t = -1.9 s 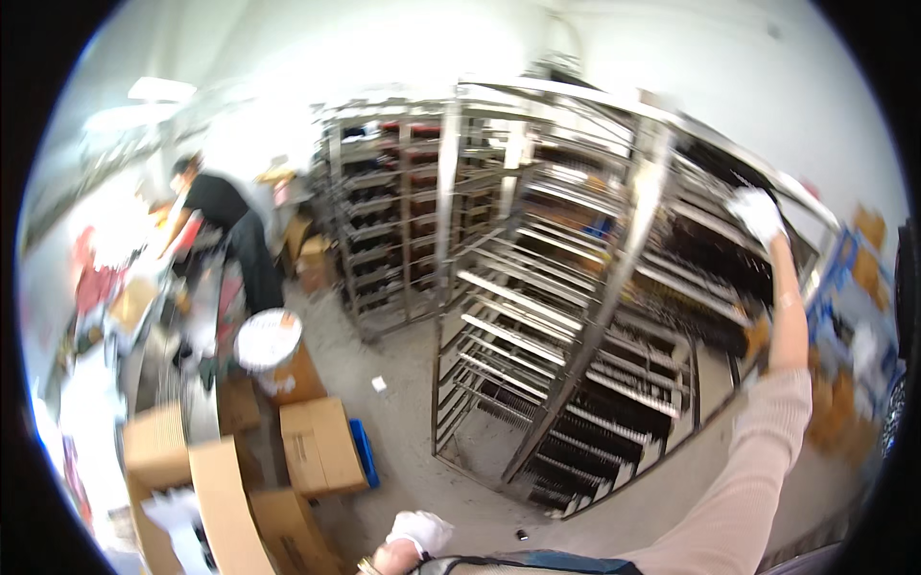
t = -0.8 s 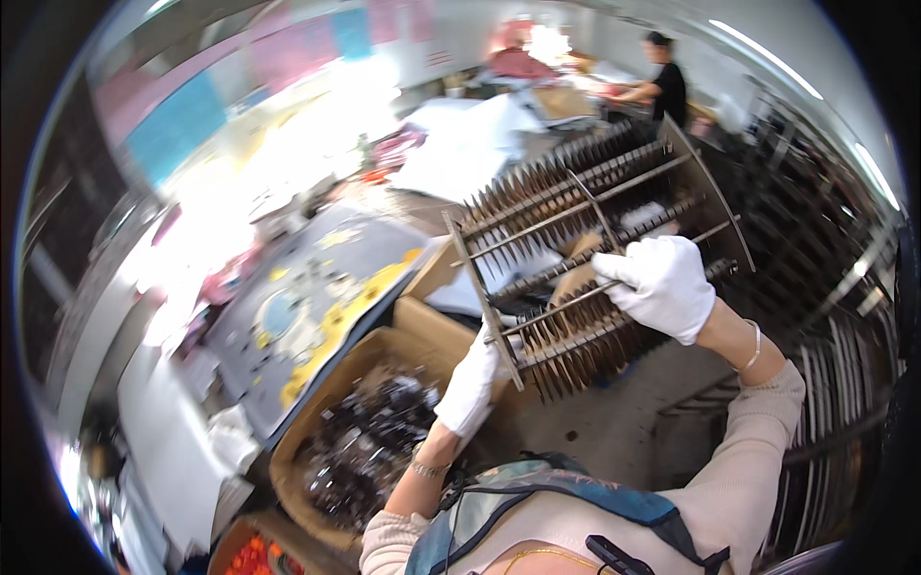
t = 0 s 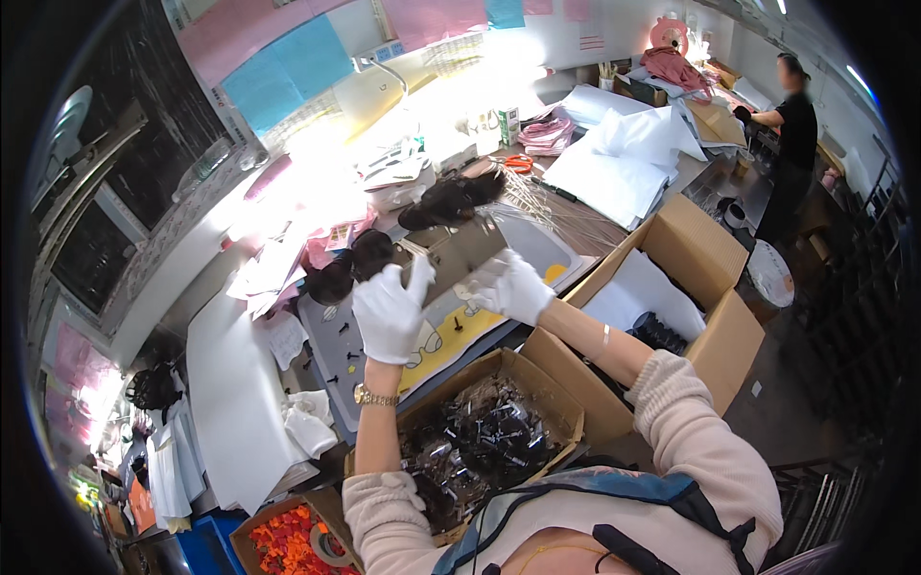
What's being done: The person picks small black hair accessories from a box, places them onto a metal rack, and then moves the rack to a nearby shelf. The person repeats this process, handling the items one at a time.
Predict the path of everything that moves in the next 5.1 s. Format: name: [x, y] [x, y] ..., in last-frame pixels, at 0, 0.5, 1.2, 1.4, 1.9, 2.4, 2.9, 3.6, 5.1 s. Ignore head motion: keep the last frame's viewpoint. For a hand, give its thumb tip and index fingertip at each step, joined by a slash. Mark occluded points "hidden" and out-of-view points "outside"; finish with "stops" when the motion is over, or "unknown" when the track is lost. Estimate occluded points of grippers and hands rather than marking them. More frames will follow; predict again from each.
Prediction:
metal slotted lens rack: [424, 244] [409, 275] stops
stack of dark lenses: hidden [476, 277] [468, 295] [462, 293] [454, 292] [481, 293] [475, 291] [466, 283] [696, 321]
stack of dark lenses: hidden [446, 285] [450, 295] [453, 296] [459, 298] [465, 300] [459, 295] [446, 292] [592, 358]
left hand: [418, 280]/[418, 262] [421, 351]/[418, 343] [466, 316]/[453, 282] [474, 312]/[478, 289] [456, 307]/[453, 295] [481, 311]/[467, 284] [477, 298]/[472, 270] [445, 289]/[444, 266] [591, 348]/[594, 345]
right hand: [500, 245]/[468, 260] [507, 322]/[501, 312] [490, 316]/[481, 294] [484, 309]/[477, 278] [480, 316]/[460, 292] [475, 311]/[468, 274] [483, 308]/[461, 270] [466, 292]/[438, 257] [684, 304]/[680, 298]

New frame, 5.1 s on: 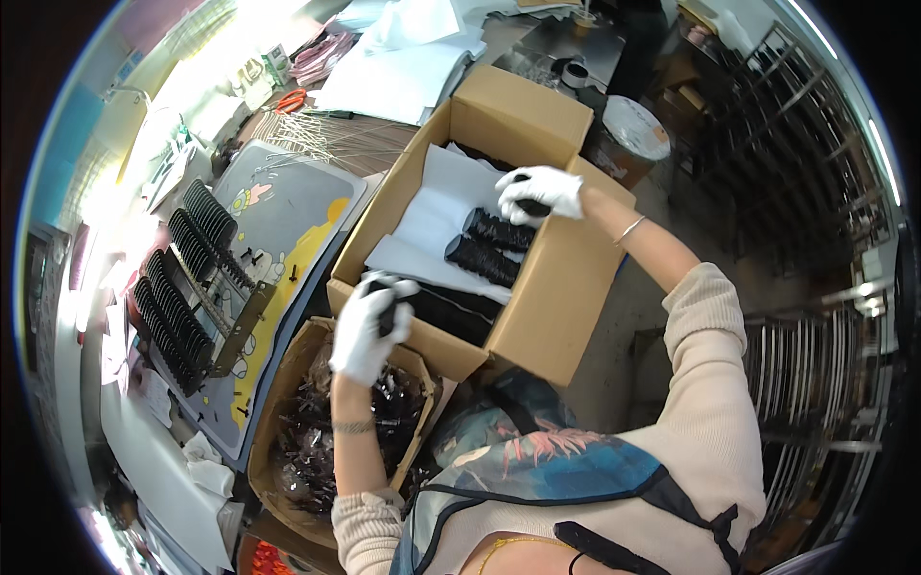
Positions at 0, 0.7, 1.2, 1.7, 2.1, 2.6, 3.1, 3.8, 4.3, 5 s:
stack of dark lenses: [531, 206] [476, 232] [475, 223] stops
stack of dark lenses: [384, 309] [454, 262] [460, 250] stops
stack of dark lenses: [210, 240] [210, 240] [210, 240] [206, 243] [213, 231] [213, 237] [230, 250] [238, 246] [228, 237] [289, 361]
left hand: [389, 290]/[393, 285] [451, 240]/[446, 250] [396, 240]/[398, 238] [227, 262]/[202, 244] [230, 249]/[221, 243] [226, 264]/[220, 261] [236, 250]/[232, 240] [242, 253]/[238, 241] [228, 243]/[229, 225] [309, 354]/[269, 340]
right hand: [509, 189]/[504, 183] [449, 232]/[456, 230] [433, 203]/[438, 202] [233, 231]/[207, 204] [233, 236]/[219, 219] [234, 244]/[224, 234] [237, 247]/[224, 242] [244, 254]/[233, 242] [240, 242]/[233, 234] [278, 360]/[300, 353]

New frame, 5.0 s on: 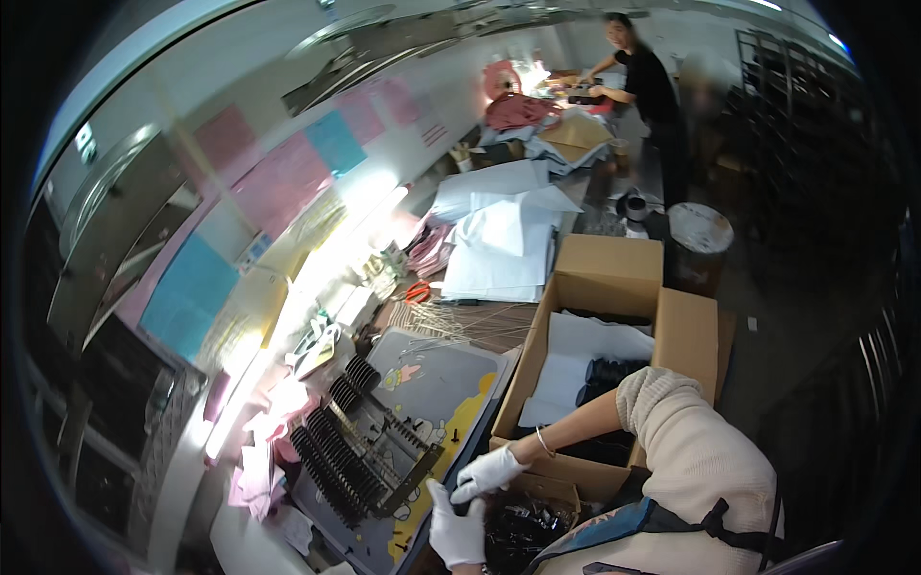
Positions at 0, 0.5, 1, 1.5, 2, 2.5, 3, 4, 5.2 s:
stack of dark lenses: [460, 502] [485, 529] [498, 544] [507, 513] outside [488, 532] [498, 543] [495, 546] outside
left hand: [477, 496]/[439, 488] [498, 521]/[480, 521] [522, 549]/[495, 552] [512, 515]/[492, 513] [444, 569]/[457, 568] [446, 527]/[486, 508] [510, 539]/[510, 525] [490, 531]/[468, 521] [505, 572]/[508, 567]
right hand: [451, 501]/[466, 498] [468, 523]/[473, 520] [471, 519]/[472, 531] [488, 499]/[499, 502] [544, 386]/[552, 378] [550, 379]/[549, 378] [476, 538]/[483, 529] [462, 535]/[457, 532] [495, 570]/[495, 566]

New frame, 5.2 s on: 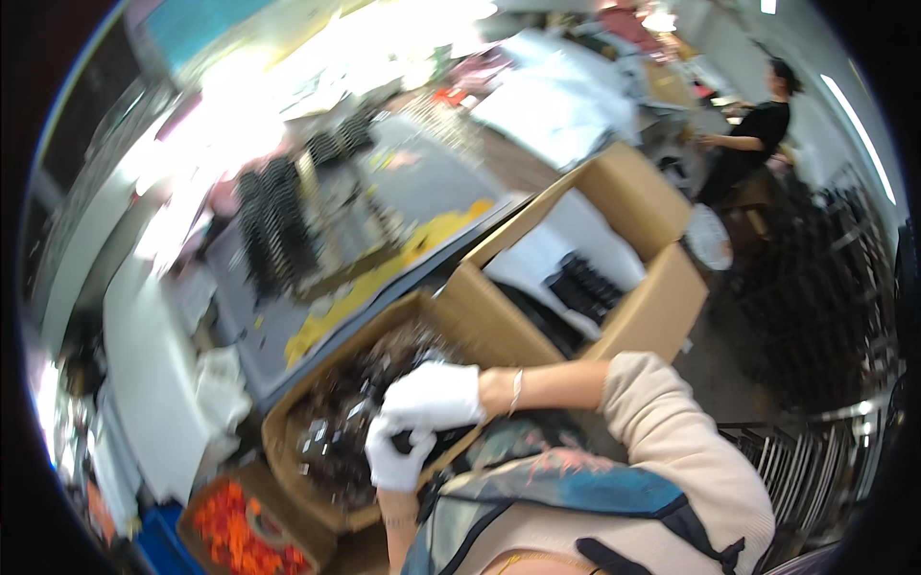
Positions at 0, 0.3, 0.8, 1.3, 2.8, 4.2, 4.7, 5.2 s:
stack of dark lenses: [403, 437] [402, 404] [426, 394] [539, 272] [569, 276] [569, 276] [569, 276] hidden
stack of dark lenses: [340, 141] [340, 141] [340, 141] [340, 141] [327, 174] [332, 158] [353, 170] [320, 263]
left hand: [407, 428]/[411, 422] [392, 399]/[391, 382] [384, 389]/[408, 390] [393, 386]/[419, 377] [326, 181]/[329, 162] [330, 167]/[325, 163] [353, 173]/[344, 172] [334, 259]/[324, 253]
right hand: [400, 422]/[401, 416] [418, 405]/[417, 401] [444, 438]/[433, 417] [544, 273]/[534, 269] [338, 177]/[334, 169] [326, 158]/[327, 152] [354, 166]/[361, 164] [340, 247]/[359, 274]

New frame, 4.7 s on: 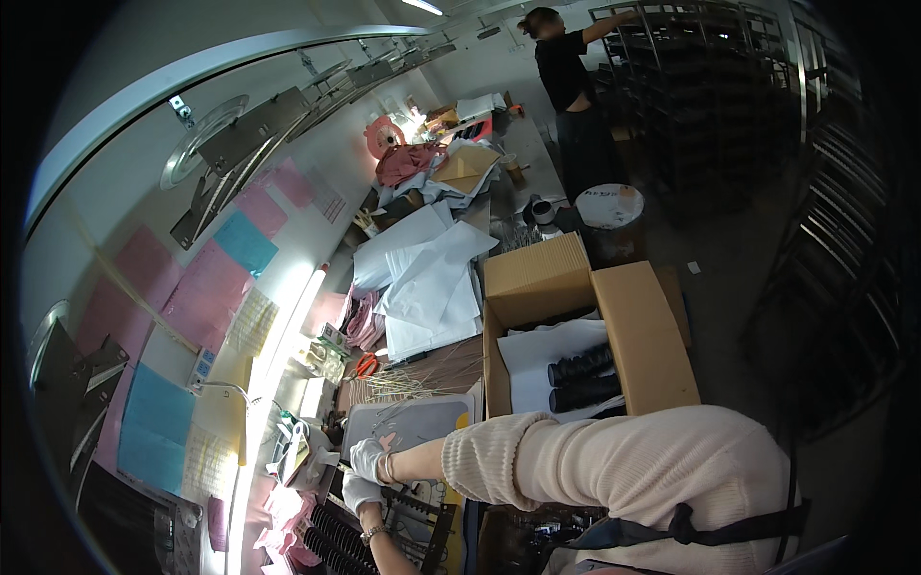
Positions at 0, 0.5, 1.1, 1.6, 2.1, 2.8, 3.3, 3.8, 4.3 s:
stack of dark lenses: [360, 476] [394, 568] outside outside outside outside outside [502, 571] [516, 569]
left hand: [362, 478]/[356, 482] [407, 547]/[398, 549] outside outside outside outside outside [488, 556]/[483, 557] [510, 565]/[498, 574]
right hand: [357, 475]/[360, 469] [402, 540]/[432, 541] outside outside outside outside [505, 574]/outside [481, 560]/[495, 571] [472, 561]/[475, 552]

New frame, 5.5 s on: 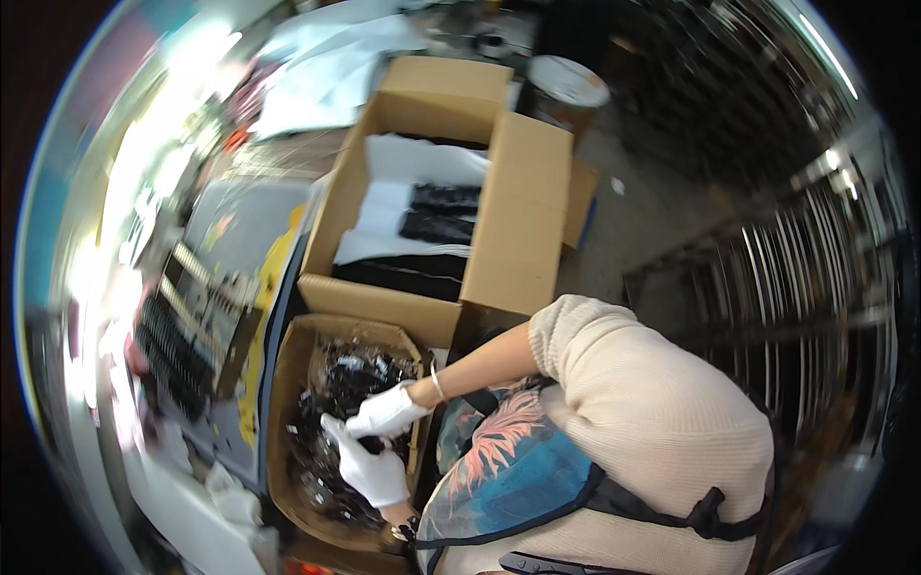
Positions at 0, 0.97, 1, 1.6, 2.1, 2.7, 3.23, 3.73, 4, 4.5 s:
stack of dark lenses: [368, 441] [336, 415] [338, 421] [340, 436] [344, 413] [354, 424] [351, 398] [332, 376] [331, 369] [325, 380]
left hand: [371, 449]/[318, 416] [344, 424]/[318, 415] [345, 423]/[321, 417] [344, 444]/[309, 456] [354, 444]/[319, 451] [355, 436]/[321, 439] [344, 391]/[308, 387] [326, 397]/[309, 395] [318, 394]/[311, 401] [320, 383]/[296, 381]
right hand: [339, 432]/[382, 443] [316, 407]/[350, 421] [318, 412]/[350, 420] [315, 446]/[330, 447] [331, 415]/[341, 423] [340, 446]/[350, 438] [336, 442]/[345, 427] [308, 390]/[323, 380] [317, 375]/[325, 374] [320, 392]/[324, 398]

